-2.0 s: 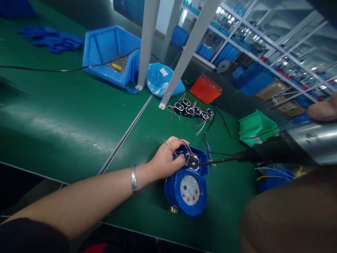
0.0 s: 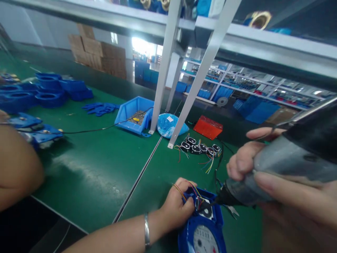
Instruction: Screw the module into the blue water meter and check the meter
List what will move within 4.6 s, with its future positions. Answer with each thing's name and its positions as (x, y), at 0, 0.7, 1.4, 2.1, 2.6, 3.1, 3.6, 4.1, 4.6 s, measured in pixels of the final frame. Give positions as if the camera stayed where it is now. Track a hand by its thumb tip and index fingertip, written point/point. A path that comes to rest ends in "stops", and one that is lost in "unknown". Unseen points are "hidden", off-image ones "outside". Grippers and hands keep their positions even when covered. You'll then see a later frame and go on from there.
blue water meter: (202, 226) (200, 217) (198, 211) (217, 225) (224, 235) (213, 219) (215, 217) (219, 217) (224, 219)
silver and black electric screwdriver: (279, 169) (310, 150) (248, 197) stops
left hand: (191, 199)/(197, 188) (189, 196)/(194, 183) (199, 208)/(184, 193) (206, 207)/(202, 191) (221, 239)/(225, 213) (206, 205)/(203, 196) (209, 206)/(203, 195) (208, 208)/(200, 198) (213, 216)/(207, 197)
right hand: (260, 171)/(261, 137) (285, 149)/(289, 130) (226, 201)/(215, 190) (231, 201)/(220, 200) (236, 203)/(223, 194) (236, 212)/(219, 195) (230, 225)/(221, 198) (239, 227)/(224, 206) (241, 235)/(231, 219)

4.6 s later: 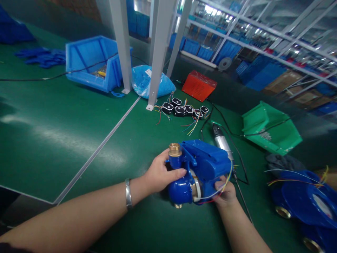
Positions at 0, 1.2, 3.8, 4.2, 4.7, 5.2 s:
blue water meter: (197, 174) (194, 176) (185, 168) (181, 185) (179, 189) (180, 189)
left hand: (184, 172)/(183, 156) (183, 169)/(186, 162) (170, 149)/(176, 146) (168, 154)/(173, 150) (166, 156)/(172, 151) (167, 159)/(176, 151)
right hand: (212, 185)/(205, 173) (206, 188)/(199, 156) unknown

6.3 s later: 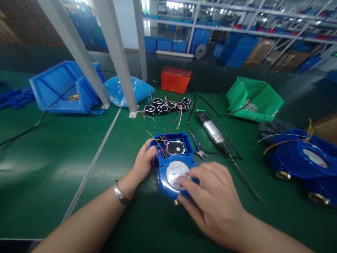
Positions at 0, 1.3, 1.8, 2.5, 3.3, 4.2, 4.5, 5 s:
right hand: (187, 193)/(184, 178) (177, 206)/(182, 171) (175, 206)/(178, 169) (176, 205)/(181, 168) (177, 204)/(183, 169) (179, 205)/(178, 166) (178, 204)/(179, 169) (176, 204)/(180, 177)

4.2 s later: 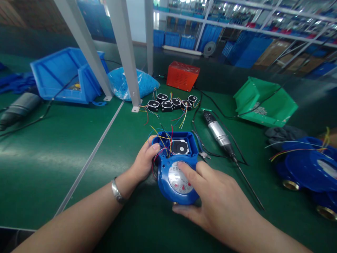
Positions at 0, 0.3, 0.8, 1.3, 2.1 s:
right hand: (179, 209)/(181, 167) (178, 207)/(182, 170) (176, 207)/(182, 179) (177, 208)/(182, 175) (177, 208)/(182, 180)

